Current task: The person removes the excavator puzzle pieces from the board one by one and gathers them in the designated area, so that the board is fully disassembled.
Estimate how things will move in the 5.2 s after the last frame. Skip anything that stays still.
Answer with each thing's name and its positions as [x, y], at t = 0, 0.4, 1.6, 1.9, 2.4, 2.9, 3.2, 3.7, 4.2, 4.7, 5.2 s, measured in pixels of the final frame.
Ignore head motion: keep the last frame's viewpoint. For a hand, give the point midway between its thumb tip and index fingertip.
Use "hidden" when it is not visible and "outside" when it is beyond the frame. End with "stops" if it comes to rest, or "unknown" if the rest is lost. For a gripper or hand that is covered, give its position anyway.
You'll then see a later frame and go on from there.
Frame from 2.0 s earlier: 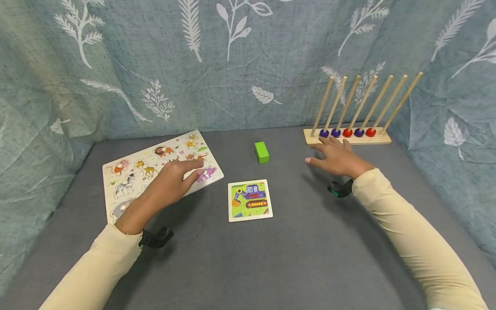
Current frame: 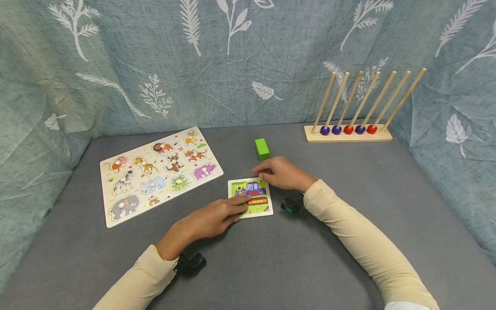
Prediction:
green jigsaw piece with excavator arm: [237, 187] [237, 187] [237, 187] [237, 187] [237, 187] [237, 186] [237, 186] [238, 185] [246, 176] [256, 174] [266, 173]
right hand: [247, 173] [238, 176] [227, 179] [226, 180] [225, 180] [225, 180] [225, 180] [226, 180] [235, 170] [244, 169] [253, 166]

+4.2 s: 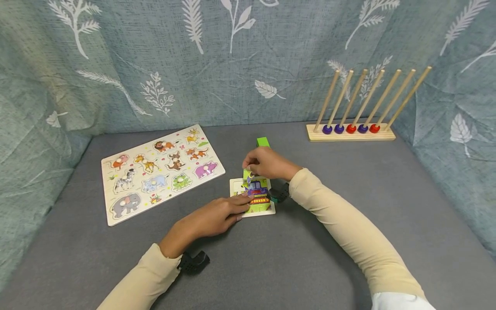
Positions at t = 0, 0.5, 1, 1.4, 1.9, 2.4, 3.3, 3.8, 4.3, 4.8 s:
green jigsaw piece with excavator arm: [248, 176] [258, 174] [268, 172] [276, 172] [278, 173] [280, 174] [278, 176] hidden hidden hidden
right hand: [236, 169] [245, 168] [255, 165] [262, 166] [265, 167] [267, 167] [255, 167] [247, 171] [242, 176] [236, 179]

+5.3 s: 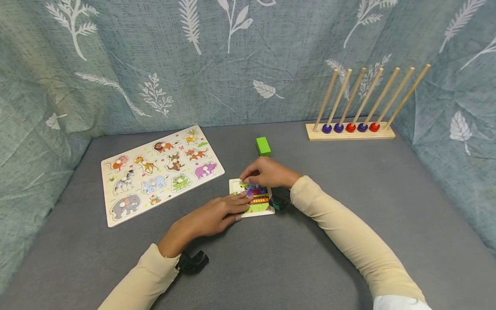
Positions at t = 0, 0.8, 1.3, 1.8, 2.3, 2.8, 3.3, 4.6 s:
green jigsaw piece with cab window: [249, 187] [249, 187] [247, 185] [248, 185] [248, 184] [249, 184] [250, 184] [263, 179]
right hand: [234, 180] [232, 179] [230, 180] [229, 178] [233, 177] [235, 180] [236, 181] [251, 173]

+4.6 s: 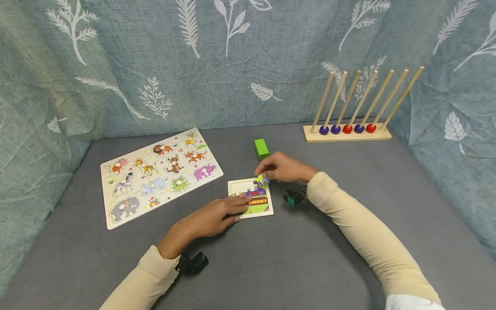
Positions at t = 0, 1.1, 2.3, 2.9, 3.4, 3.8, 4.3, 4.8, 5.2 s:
green jigsaw piece with cab window: [262, 180] [283, 174] [291, 173] stops
right hand: [250, 175] [270, 170] [279, 169] [279, 167] [272, 170] [265, 173] [257, 177] [250, 181] [246, 184]

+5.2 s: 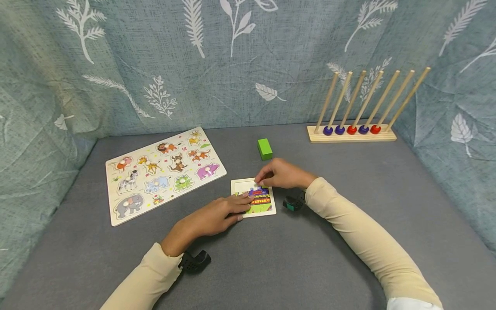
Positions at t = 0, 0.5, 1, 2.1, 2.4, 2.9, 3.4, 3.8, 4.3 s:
green and purple jigsaw corner piece: [262, 185] [262, 185] [260, 186] [260, 184] [261, 184] [269, 182] [279, 176] [287, 175] [300, 171]
right hand: [249, 183] [247, 184] [247, 182] [248, 182] [248, 181] [255, 177] [265, 170] [273, 169] [286, 165]

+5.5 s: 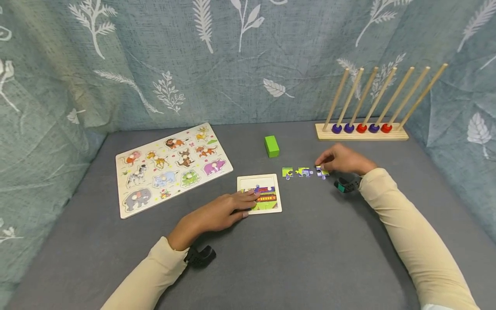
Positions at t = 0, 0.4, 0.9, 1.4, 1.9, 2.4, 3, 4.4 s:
left hand: [244, 207] [244, 208] [247, 207] [255, 210] [241, 208] [236, 209] stops
right hand: [307, 166] [307, 165] [302, 160] [287, 162] [276, 168] [261, 172] [249, 179] [240, 185]

